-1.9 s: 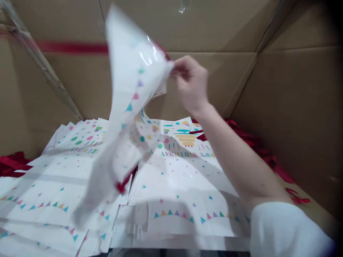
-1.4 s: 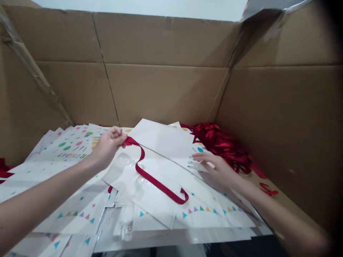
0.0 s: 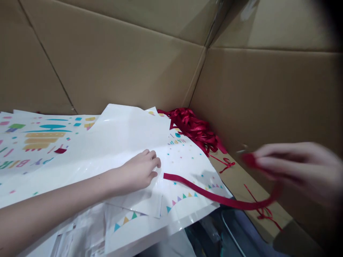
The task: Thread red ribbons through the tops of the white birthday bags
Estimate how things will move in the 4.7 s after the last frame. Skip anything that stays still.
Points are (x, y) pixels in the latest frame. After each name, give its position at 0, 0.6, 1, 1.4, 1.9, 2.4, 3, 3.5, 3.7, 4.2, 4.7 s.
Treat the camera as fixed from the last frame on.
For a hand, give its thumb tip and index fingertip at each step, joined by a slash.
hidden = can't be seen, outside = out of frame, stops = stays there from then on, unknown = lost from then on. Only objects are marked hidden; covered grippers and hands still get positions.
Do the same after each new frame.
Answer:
red ribbon: (228, 202) (199, 192) (196, 192) (181, 180) (175, 176) (194, 190) (186, 188) (182, 183) (179, 180) (176, 178) (173, 175)
long metal threading needle: (242, 151) (222, 176) (220, 177) (222, 178) (223, 180) (184, 175) (185, 178) (191, 181) (189, 179) (192, 182) hidden
left hand: (157, 173)/(160, 171) (161, 174)/(157, 175) (159, 170)/(156, 176) (158, 168)/(155, 176) (159, 171)/(160, 173) (158, 178)/(165, 168) (157, 180)/(165, 169) (157, 180)/(165, 168) (157, 181)/(166, 169) (158, 175)/(165, 171) (163, 173)/(166, 171)
right hand: (255, 160)/(252, 167) (179, 174)/(179, 181) (178, 174)/(176, 181) (177, 172)/(174, 178) (177, 172)/(172, 177) (187, 173)/(190, 179) (193, 177)/(191, 184) (198, 185)/(195, 188) (198, 181)/(196, 184) (194, 186)/(191, 181) (171, 169)/(168, 180)

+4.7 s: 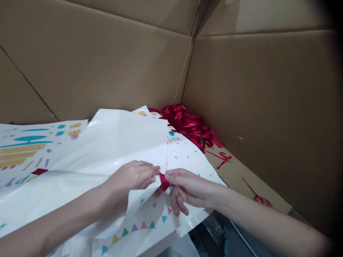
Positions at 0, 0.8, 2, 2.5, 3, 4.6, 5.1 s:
white birthday bag: (107, 161) (139, 181) (142, 174) (145, 182) (143, 179) (132, 171) (132, 171)
red ribbon: (163, 183) (38, 225) (33, 239) (43, 212) stops
left hand: (156, 178)/(160, 175) (62, 197)/(64, 202) (50, 200)/(58, 201) unknown
right hand: (162, 174)/(161, 187) (187, 169)/(198, 174) (189, 166)/(196, 169) (192, 161)/(195, 164) (196, 158)/(194, 155) (184, 126)/(185, 123) (188, 121)/(185, 122)

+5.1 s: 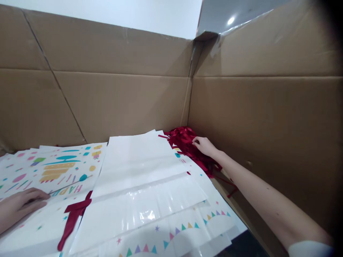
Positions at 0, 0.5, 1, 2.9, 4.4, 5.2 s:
long metal threading needle: hidden (70, 141) (136, 151) (192, 142) (142, 156) (145, 163)
red ribbon: (194, 145) (143, 128) (138, 181) (134, 173) (142, 168) (142, 168)
right hand: (194, 143)/(192, 144) (140, 153)/(142, 150) (149, 165)/(147, 162) (181, 142)/(184, 149) (158, 158)/(154, 158) (158, 162)/(155, 165)

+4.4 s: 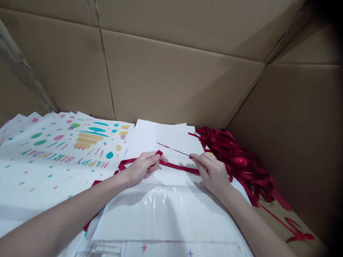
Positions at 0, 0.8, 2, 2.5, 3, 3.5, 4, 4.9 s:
white birthday bag: (163, 184) (163, 184) (163, 184) (163, 184) (158, 176) (143, 155) (140, 150) (142, 154)
long metal threading needle: (176, 151) (177, 159) (181, 158) (254, 109) (216, 148) (195, 170) (273, 201) (199, 186)
red ribbon: (177, 167) (176, 166) (170, 162) (204, 154) (210, 170) (215, 181) (204, 188) (195, 189)
left hand: (161, 154)/(166, 164) (160, 150)/(161, 154) (167, 146)/(164, 146) (146, 150)/(140, 149) (118, 144)/(119, 142) (133, 138)/(132, 130) (174, 180)/(174, 172) (172, 187)/(175, 177)
right hand: (197, 160)/(190, 158) (196, 165)/(188, 166) (190, 165)/(187, 168) (220, 134)/(217, 138) unknown

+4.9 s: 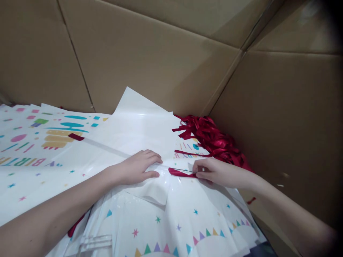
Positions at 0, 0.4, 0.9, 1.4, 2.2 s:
red ribbon: (181, 173) (180, 170) (179, 169) (194, 181) (173, 171)
right hand: (189, 174)/(191, 179) (194, 173)/(187, 172) (192, 171)/(185, 170) (200, 173)/(200, 180) (186, 172)/(181, 177)

